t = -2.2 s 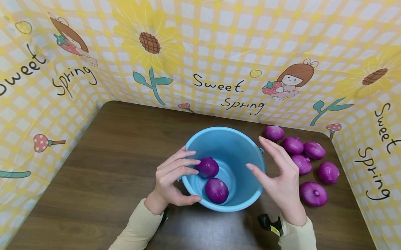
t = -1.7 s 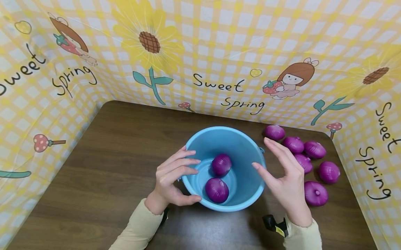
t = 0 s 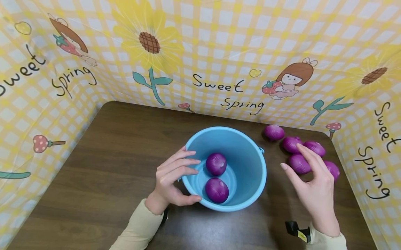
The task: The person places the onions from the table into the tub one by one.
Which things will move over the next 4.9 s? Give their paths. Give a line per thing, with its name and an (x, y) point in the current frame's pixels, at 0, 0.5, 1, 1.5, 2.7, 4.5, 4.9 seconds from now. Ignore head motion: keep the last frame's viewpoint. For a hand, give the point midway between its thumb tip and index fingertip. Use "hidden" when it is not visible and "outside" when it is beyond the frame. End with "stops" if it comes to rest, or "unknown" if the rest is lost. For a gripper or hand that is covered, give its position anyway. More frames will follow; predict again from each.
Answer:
right hand: (281, 155) (285, 156) (289, 158) (296, 160) (300, 174) (298, 185) (298, 185)

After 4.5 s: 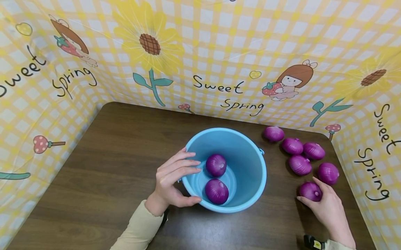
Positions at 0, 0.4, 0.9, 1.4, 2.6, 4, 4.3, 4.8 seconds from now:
purple onion: (310, 193) (310, 193) (310, 193) (310, 192) (305, 188) (297, 179) (295, 179) (291, 178)
right hand: (297, 186) (298, 186) (298, 186) (297, 185) (291, 181) (283, 171) (280, 170) (277, 170)

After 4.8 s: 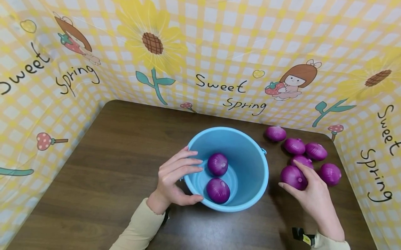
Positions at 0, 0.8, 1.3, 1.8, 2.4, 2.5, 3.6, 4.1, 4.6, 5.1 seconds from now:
purple onion: (293, 178) (291, 174) (289, 170) (291, 166) (293, 159) (293, 158) (292, 153) (288, 154) (277, 156) (270, 158)
right hand: (279, 170) (276, 166) (275, 164) (277, 160) (280, 154) (280, 154) (279, 149) (274, 148) (263, 151) (257, 155)

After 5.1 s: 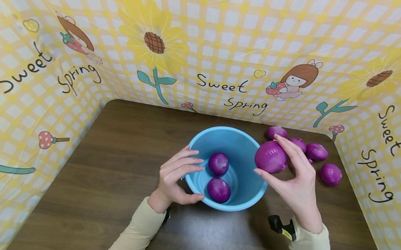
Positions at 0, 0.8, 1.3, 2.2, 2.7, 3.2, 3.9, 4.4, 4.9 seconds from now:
purple onion: (271, 158) (261, 161) (257, 162) (228, 179) stops
right hand: (258, 154) (247, 158) (244, 159) (249, 158) (255, 154) (260, 154) (265, 153) (269, 154) (272, 154)

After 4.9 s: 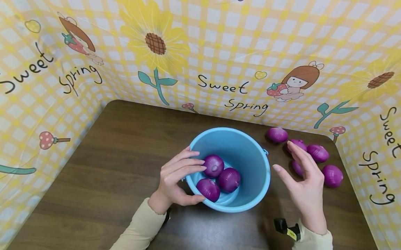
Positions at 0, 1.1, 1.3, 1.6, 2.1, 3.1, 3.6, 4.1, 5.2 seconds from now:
right hand: (273, 155) (286, 154) (288, 155) (292, 154) (296, 157) (295, 161) (294, 163) unknown

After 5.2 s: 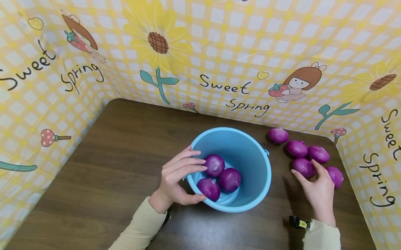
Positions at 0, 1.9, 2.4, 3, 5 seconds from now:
purple onion: (303, 168) (304, 169) (304, 168) (304, 168) (300, 157)

